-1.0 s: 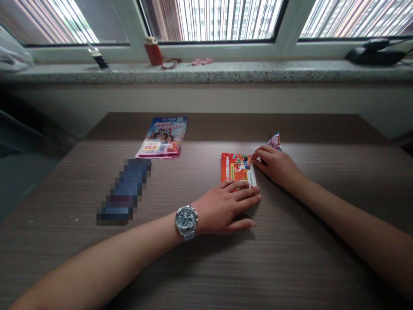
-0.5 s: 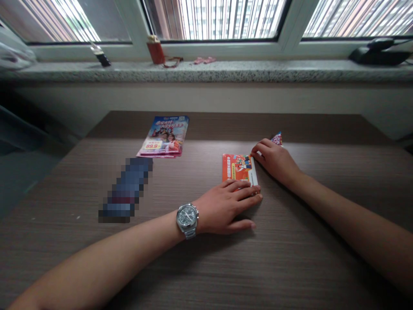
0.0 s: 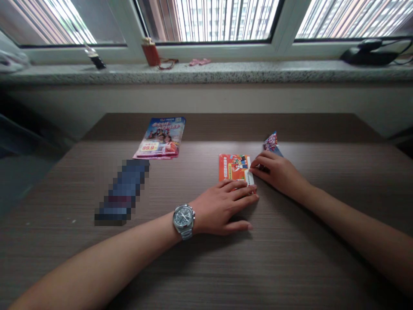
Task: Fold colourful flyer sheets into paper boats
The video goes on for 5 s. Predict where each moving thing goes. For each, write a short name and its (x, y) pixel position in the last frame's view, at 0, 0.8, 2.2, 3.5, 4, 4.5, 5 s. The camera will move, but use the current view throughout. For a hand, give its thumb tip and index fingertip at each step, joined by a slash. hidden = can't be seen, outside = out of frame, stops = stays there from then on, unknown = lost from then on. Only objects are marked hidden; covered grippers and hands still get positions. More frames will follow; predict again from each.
left hand: (252, 229)/(261, 199) (252, 224)/(255, 193) (251, 225)/(260, 201) (250, 224)/(259, 200) (250, 219)/(260, 199) (249, 212)/(256, 189) (240, 203)/(247, 189)
right hand: (252, 170)/(253, 171) (256, 186)/(251, 176) (253, 173)/(253, 176) (250, 154)/(250, 156) (252, 158)/(250, 159) (255, 180)/(245, 171) (256, 182)/(245, 170)

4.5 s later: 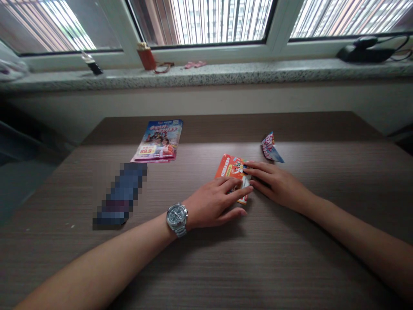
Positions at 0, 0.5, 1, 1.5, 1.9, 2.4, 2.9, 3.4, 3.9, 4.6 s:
left hand: (246, 214)/(253, 191) (237, 205)/(244, 190) (237, 201)/(242, 184) (235, 193)/(240, 185) (234, 195)/(237, 184) (229, 184)/(231, 181) (227, 182)/(232, 164) (226, 179)/(225, 169) (227, 181)/(227, 170) (227, 180)/(231, 173)
right hand: (253, 182)/(243, 172) (253, 183)/(242, 172) (251, 200)/(241, 188) (252, 200)/(242, 187) (256, 185)/(249, 184) (253, 183)/(251, 183) (250, 181)/(252, 184) (249, 179)/(247, 171) (246, 178)/(244, 168) (246, 181)/(246, 173)

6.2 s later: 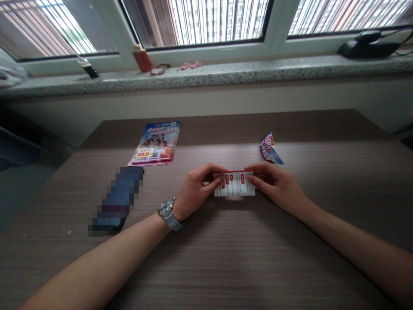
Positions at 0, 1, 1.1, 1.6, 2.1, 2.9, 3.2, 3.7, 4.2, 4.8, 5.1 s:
left hand: (224, 180)/(227, 174) (225, 179)/(227, 174) (225, 179)/(227, 174) (225, 180)/(227, 175) (224, 179)/(227, 175) (224, 179)/(229, 177) (224, 179)/(228, 178) (225, 179)/(228, 178) (225, 180)/(231, 178) (226, 182)/(236, 179) (227, 184)/(236, 180)
right hand: (248, 179)/(246, 173) (249, 179)/(248, 171) (248, 179)/(247, 172) (247, 178)/(246, 173) (249, 179)/(246, 174) (246, 181)/(243, 178) (245, 181)/(241, 175) (245, 180)/(243, 177) (245, 181)/(244, 178) (245, 182)/(241, 180) (245, 182)/(241, 180)

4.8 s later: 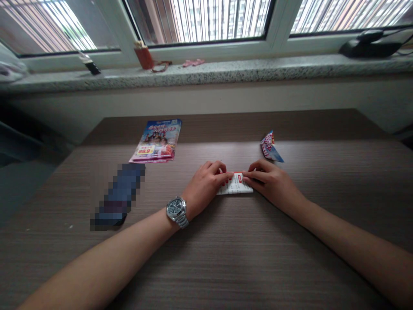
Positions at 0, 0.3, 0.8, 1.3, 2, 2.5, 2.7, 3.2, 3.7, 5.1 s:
left hand: (226, 180)/(236, 177) (227, 181)/(236, 177) (225, 190)/(241, 181) (229, 200)/(244, 185) (230, 201)/(243, 185) (230, 201)/(242, 185) (230, 201)/(243, 185) (235, 205)/(243, 182) (231, 210)/(240, 184) (229, 191)/(235, 175)
right hand: (245, 179)/(242, 178) (245, 180)/(241, 177) (245, 179)/(241, 177) (247, 178)/(241, 178) (244, 189)/(238, 178) (248, 190)/(239, 177) (250, 190)/(239, 177) (252, 188)/(240, 175) (242, 210)/(239, 174) (247, 192)/(234, 185)

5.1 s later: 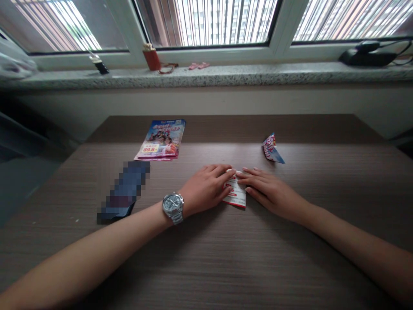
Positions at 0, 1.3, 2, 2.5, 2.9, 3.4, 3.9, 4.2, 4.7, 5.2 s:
left hand: (232, 189)/(237, 174) (237, 192)/(237, 171) (236, 192)/(237, 170) (231, 185)/(237, 171) (231, 186)/(236, 171) (238, 196)/(239, 174) (238, 199)/(239, 175) (238, 198)/(240, 175) (234, 195)/(242, 174) (236, 196)/(246, 180)
right hand: (249, 190)/(237, 184) (248, 175)/(250, 176) (249, 193)/(252, 194) (252, 198)/(251, 198) (247, 185)/(240, 169) (240, 191)/(237, 168) (241, 195)/(239, 166) (247, 193)/(239, 169) (252, 188)/(240, 172) (253, 180)/(244, 175)

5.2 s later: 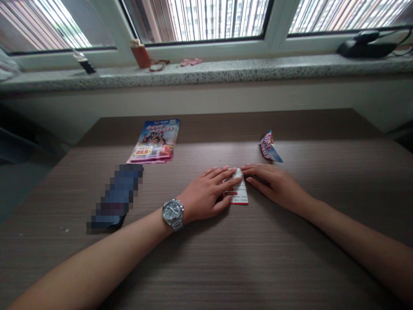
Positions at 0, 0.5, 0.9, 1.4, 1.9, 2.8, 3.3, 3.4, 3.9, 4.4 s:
orange and white folded flyer: (235, 186) (235, 186) (235, 186) (234, 186) (234, 184) (240, 180) (240, 176) stops
left hand: (233, 198)/(243, 181) (232, 198)/(243, 181) (232, 198)/(242, 180) (233, 198)/(243, 180) (235, 199)/(242, 179) (231, 193)/(238, 178) (234, 196)/(238, 182) (234, 199)/(240, 188) (239, 208)/(246, 191) (238, 207)/(247, 194)
right hand: (251, 181)/(241, 176) (244, 172)/(244, 173) (246, 182)/(248, 183) (249, 203)/(250, 201) (249, 198)/(250, 198) (251, 195)/(241, 179) (249, 196)/(240, 177) (250, 196)/(240, 178) (252, 189)/(242, 176) (255, 186)/(243, 175)

